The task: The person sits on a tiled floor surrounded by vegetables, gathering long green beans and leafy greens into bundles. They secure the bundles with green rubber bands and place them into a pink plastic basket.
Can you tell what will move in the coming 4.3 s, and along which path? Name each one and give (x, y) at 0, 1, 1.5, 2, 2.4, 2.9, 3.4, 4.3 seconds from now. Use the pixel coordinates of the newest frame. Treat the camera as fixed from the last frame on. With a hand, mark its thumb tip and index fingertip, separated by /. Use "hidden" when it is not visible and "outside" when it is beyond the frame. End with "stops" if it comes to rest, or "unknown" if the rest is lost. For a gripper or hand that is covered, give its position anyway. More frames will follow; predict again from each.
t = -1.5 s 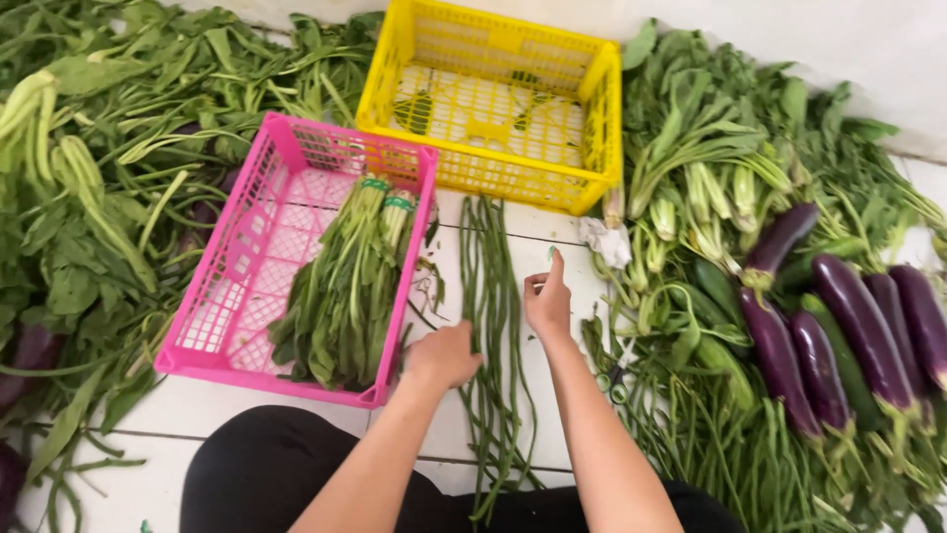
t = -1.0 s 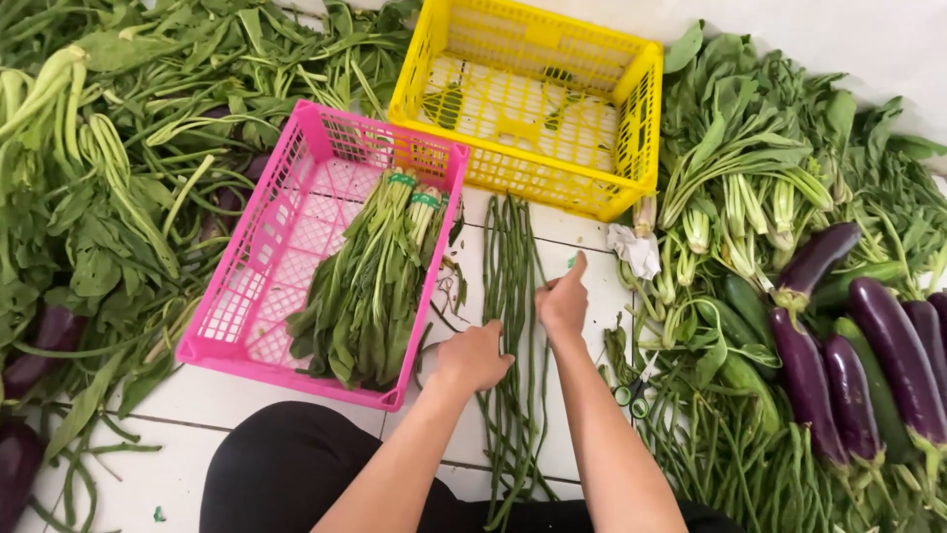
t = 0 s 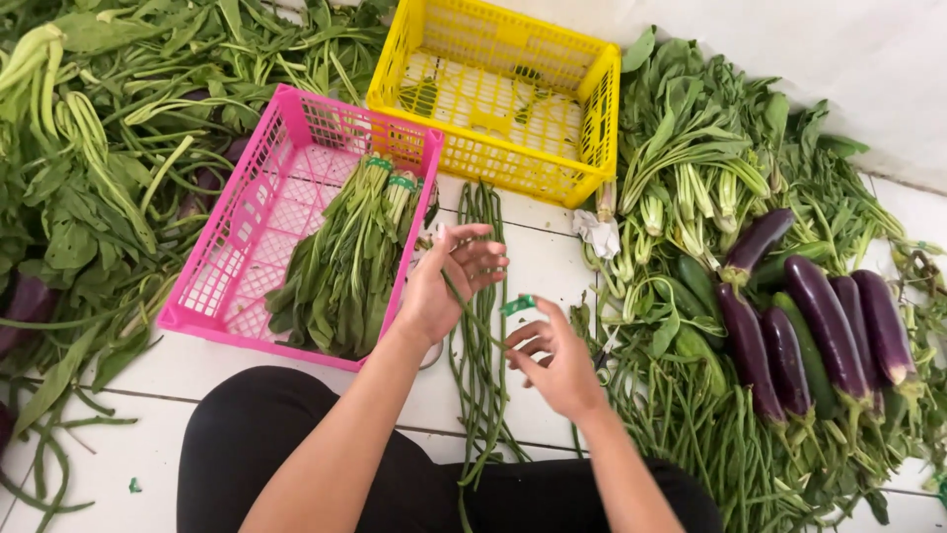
bunch of long green beans: (479, 329) (480, 345) (483, 338) (478, 329) (490, 349) (489, 342) (474, 315) (481, 334)
strip of green tape: (518, 305) (505, 322) (548, 230) (534, 241) (594, 226) (552, 277) (604, 304) (582, 247)
left hand: (440, 227)/(483, 225) (477, 263)/(512, 226) (468, 252)/(502, 220) (465, 242)/(487, 218) (464, 246)/(485, 216) (441, 232)/(478, 211) (377, 208)/(401, 223) (453, 235)/(476, 209)
right hand: (510, 355)/(526, 297) (503, 378)/(513, 317) (530, 256)/(557, 228) (517, 260)/(541, 233) (560, 252)/(610, 222) (526, 302)/(549, 266) (593, 349)/(596, 333) (550, 285)/(586, 251)

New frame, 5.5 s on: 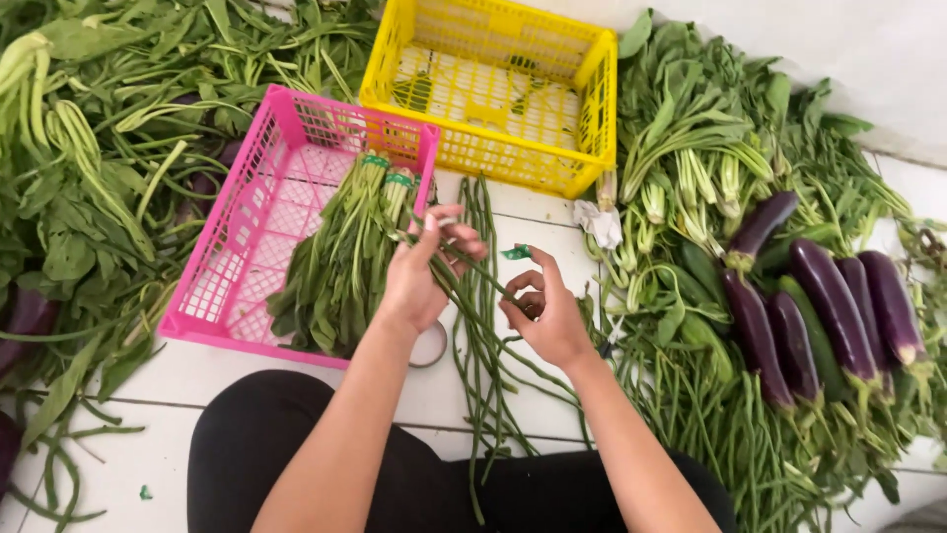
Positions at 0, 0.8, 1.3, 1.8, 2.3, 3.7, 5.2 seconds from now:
bunch of long green beans: (476, 318) (457, 341) (473, 335) (462, 315) (461, 320) (461, 342) (464, 314)
strip of green tape: (515, 253) (613, 329) (581, 256) (560, 239) (542, 225) (608, 308) (514, 238)
left hand: (425, 216)/(453, 205) (405, 212)/(431, 204) (447, 229)/(466, 214) (430, 218)/(464, 205) (430, 223)/(460, 208) (402, 207)/(426, 215) (437, 215)/(469, 198)
right hand: (507, 306)/(522, 253) (600, 385)/(625, 326) (568, 297)/(599, 257) (500, 254)/(539, 213) (509, 255)/(548, 229) (601, 372)/(613, 309) (492, 270)/(525, 234)

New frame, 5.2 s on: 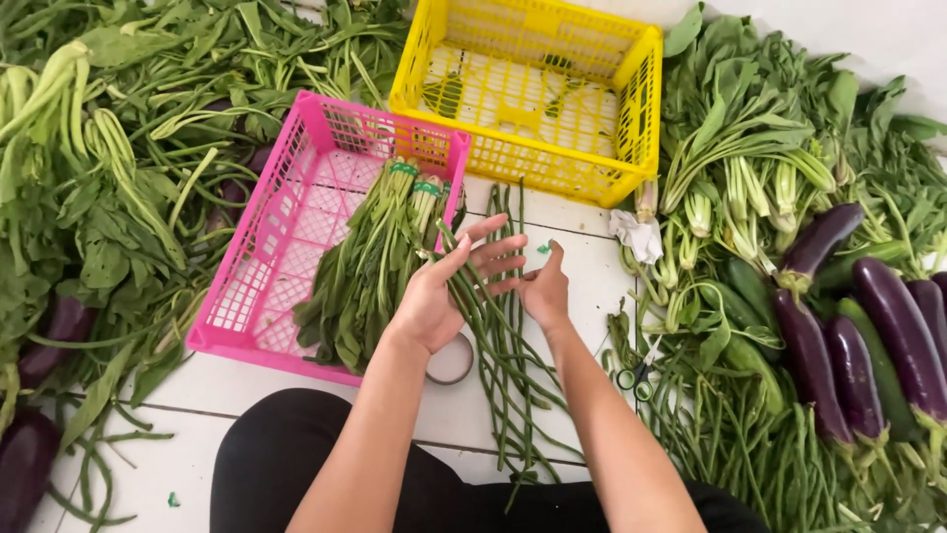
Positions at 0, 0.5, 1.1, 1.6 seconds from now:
strip of green tape: (543, 249) (623, 211) (564, 279) (547, 307)
left hand: (466, 235)/(500, 216) (452, 230)/(482, 208) (446, 235)/(482, 217) (467, 244)/(488, 237)
right hand: (519, 282)/(555, 244) (589, 271)/(637, 204) (569, 338)/(583, 271) (545, 358)/(555, 305)

